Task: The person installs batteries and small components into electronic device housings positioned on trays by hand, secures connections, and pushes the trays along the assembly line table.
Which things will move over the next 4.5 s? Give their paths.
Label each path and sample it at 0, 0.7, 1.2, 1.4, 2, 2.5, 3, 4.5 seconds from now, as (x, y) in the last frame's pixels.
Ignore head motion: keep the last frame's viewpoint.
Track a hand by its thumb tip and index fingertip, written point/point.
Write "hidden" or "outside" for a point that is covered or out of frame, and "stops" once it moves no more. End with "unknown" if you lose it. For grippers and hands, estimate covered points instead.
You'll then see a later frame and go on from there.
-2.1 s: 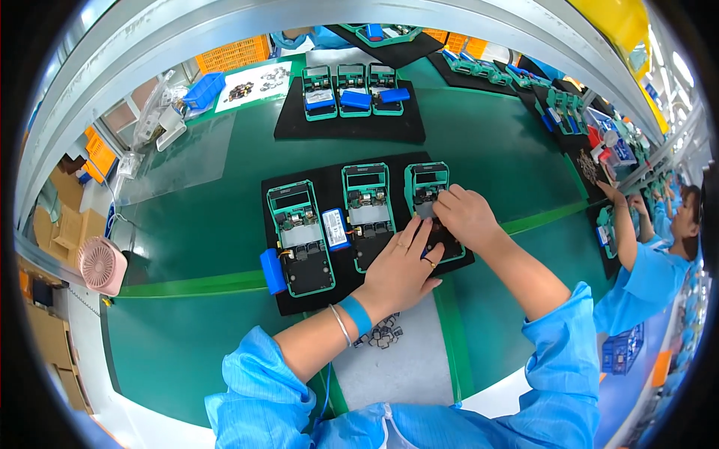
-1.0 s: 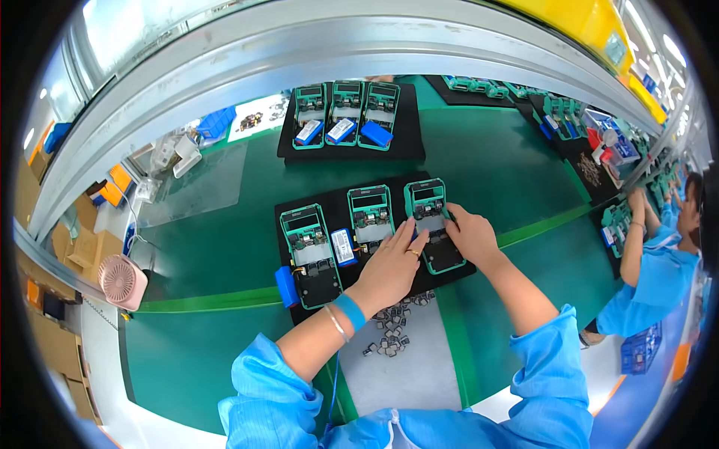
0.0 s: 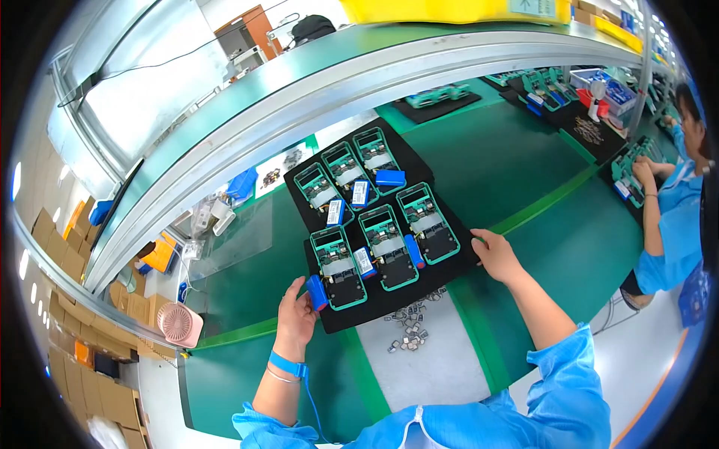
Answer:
black tray of green housings: (388, 258) (521, 265) (566, 260) (576, 254) (581, 240) (564, 251) stops
black tray of green housings: (354, 180) (354, 180) (354, 180) (354, 180) (354, 180) (402, 217) (356, 230) (400, 251)
blue battery pack: (335, 212) (335, 212) (335, 212) (335, 212) (335, 212) (335, 212) (335, 212) (367, 269)
left hand: (296, 280)/(305, 276) (448, 289)/(444, 278) (527, 294)/(511, 282) (540, 291)/(528, 281) (381, 291)/(375, 274) (369, 275)/(367, 270) (327, 266)/(338, 255) (394, 278)/(383, 260)
right hand: (474, 242)/(474, 233) (591, 250)/(584, 249) (627, 250)/(625, 251) (626, 257)/(632, 247) (555, 302)/(549, 289) (483, 210)/(479, 216) (416, 263)/(413, 283) (438, 337)/(440, 334)

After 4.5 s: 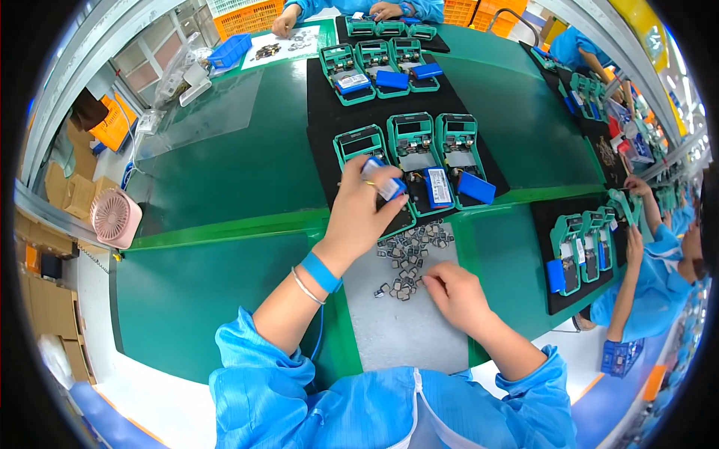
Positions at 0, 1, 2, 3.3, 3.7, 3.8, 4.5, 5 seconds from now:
blue battery pack: (383, 180) (334, 200) (338, 208) (323, 195) stops
left hand: (396, 200)/(391, 174) (396, 242)/(386, 206) (398, 249)/(393, 216) (443, 209)/(451, 172) (412, 216)/(410, 175) (418, 220)/(418, 174) (432, 205)/(419, 167) (431, 208)/(419, 170)
right hand: (425, 285)/(429, 282) (451, 292)/(446, 286) (398, 190)/(394, 185) (444, 295)/(441, 288) (445, 283)/(445, 279) (447, 257)/(450, 254) (429, 160)/(430, 157) (428, 158)/(427, 155)

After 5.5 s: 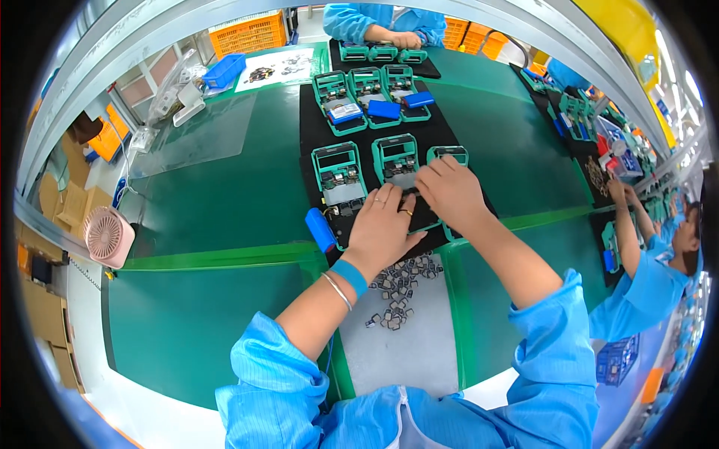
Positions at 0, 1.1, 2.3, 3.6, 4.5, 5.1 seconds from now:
black tray of green housings: (395, 193) (395, 193) (395, 193) (398, 187) (410, 192) (530, 268)
blue battery pack: hidden (466, 201) (424, 184) (598, 280) stops
left hand: (419, 233)/(411, 196) (471, 210)/(461, 195) (464, 223)/(458, 191) (329, 249)/(311, 217) (329, 242)/(316, 222) (497, 324)/(475, 289)
right hand: (425, 188)/(427, 185) (431, 294)/(432, 287) (462, 181)/(461, 176) (466, 169)/(463, 159) (488, 192)/(487, 192) (578, 280)/(580, 274)

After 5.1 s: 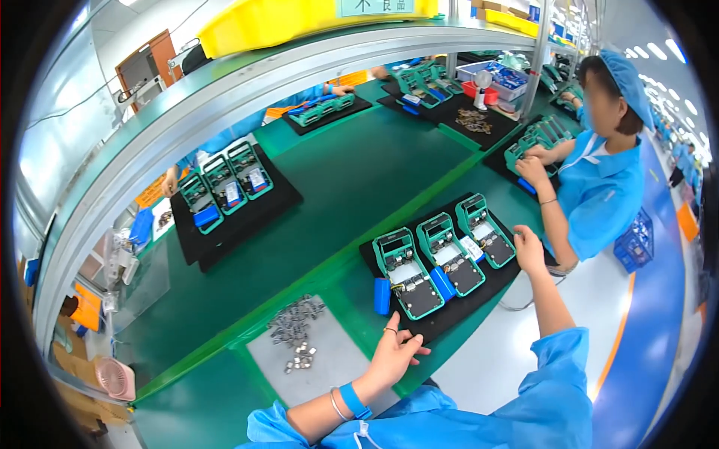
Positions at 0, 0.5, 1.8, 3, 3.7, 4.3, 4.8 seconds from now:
black tray of green housings: (444, 264) (467, 254) (460, 257) stops
black tray of green housings: (230, 196) (230, 196) (237, 244) (252, 266) (262, 275) stops
left hand: (420, 335)/(392, 313) (418, 342)/(417, 323) (217, 315)/(210, 306) (329, 333)/(296, 306) (337, 367)/(330, 334) (293, 341)/(291, 328) (351, 396)/(338, 358)
right hand: (516, 236)/(516, 230) (482, 237)/(483, 217) (318, 242)/(329, 223) (351, 274)/(339, 263) (360, 288)/(356, 277) (333, 363)/(327, 329) (358, 350)/(353, 346)

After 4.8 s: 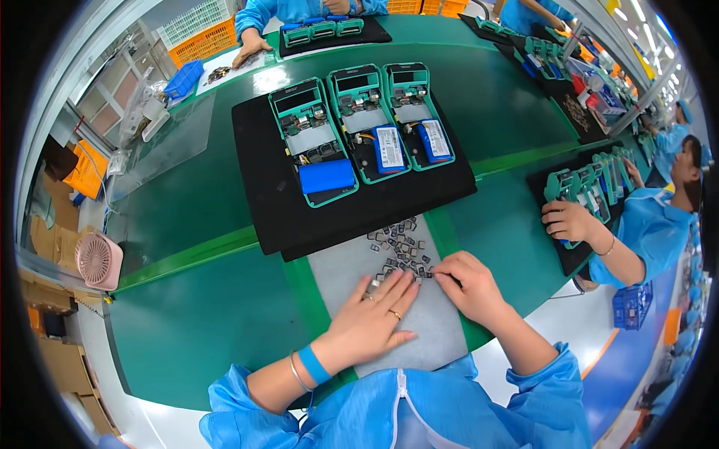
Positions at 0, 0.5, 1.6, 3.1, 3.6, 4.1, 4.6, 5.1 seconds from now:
blue battery pack: (326, 176) (326, 176) (299, 169) (273, 187) (268, 184) (242, 171) (251, 184) (251, 184)
blue battery pack: (388, 148) (388, 148) (388, 148) (388, 148) (388, 148) (388, 148) (394, 148) (344, 162)
green device housing: (312, 143) (312, 143) (312, 143) (315, 152) (313, 150) (288, 145) (281, 141) (281, 141)
left hand: (412, 331)/(414, 280) (372, 241)/(374, 199) (312, 173)/(306, 148) (363, 217)/(357, 189) (358, 216)/(351, 189) (315, 209)/(311, 180) (398, 181)/(411, 148) (351, 186)/(341, 149)
right hand: (440, 277)/(438, 272) (438, 274)/(439, 269) (444, 272)/(447, 268) (357, 152)/(346, 143) (348, 140)/(343, 134) (434, 243)/(431, 237) (425, 250)/(426, 244) (437, 260)/(434, 255)

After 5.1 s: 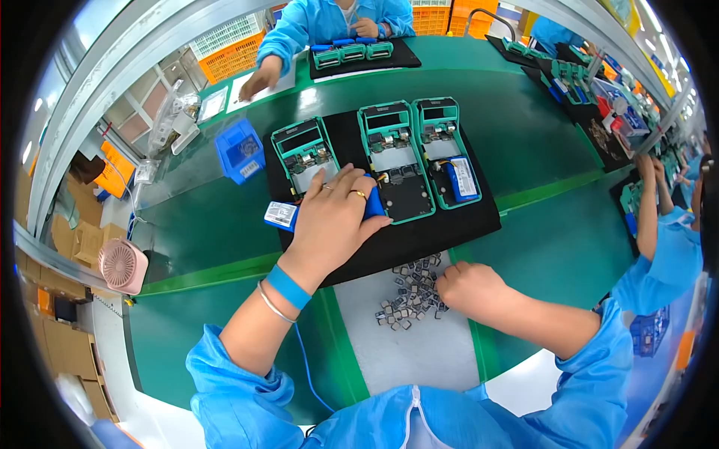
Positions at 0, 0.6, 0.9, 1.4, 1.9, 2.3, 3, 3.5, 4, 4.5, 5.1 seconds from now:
blue battery pack: (463, 180) (463, 180) (463, 180) (463, 180) (463, 180) (463, 180) (428, 194) (428, 176) (427, 175) (427, 172) (425, 169)
left hand: (378, 221)/(369, 186) (413, 232)/(410, 190) (415, 233)/(409, 191) (414, 234)/(412, 192) (401, 228)/(401, 188) (421, 219)/(420, 175) (441, 205)/(433, 166) (446, 218)/(450, 187) (444, 217)/(449, 187) stops
right hand: (454, 291)/(452, 287) (427, 174)/(427, 169) (425, 172)/(427, 168) (422, 167)/(422, 163) (428, 220)/(434, 215) (458, 302)/(456, 297) (475, 203)/(474, 198) (457, 164)/(458, 161) (456, 161)/(456, 157) (457, 156)/(458, 153) (450, 147)/(448, 138)

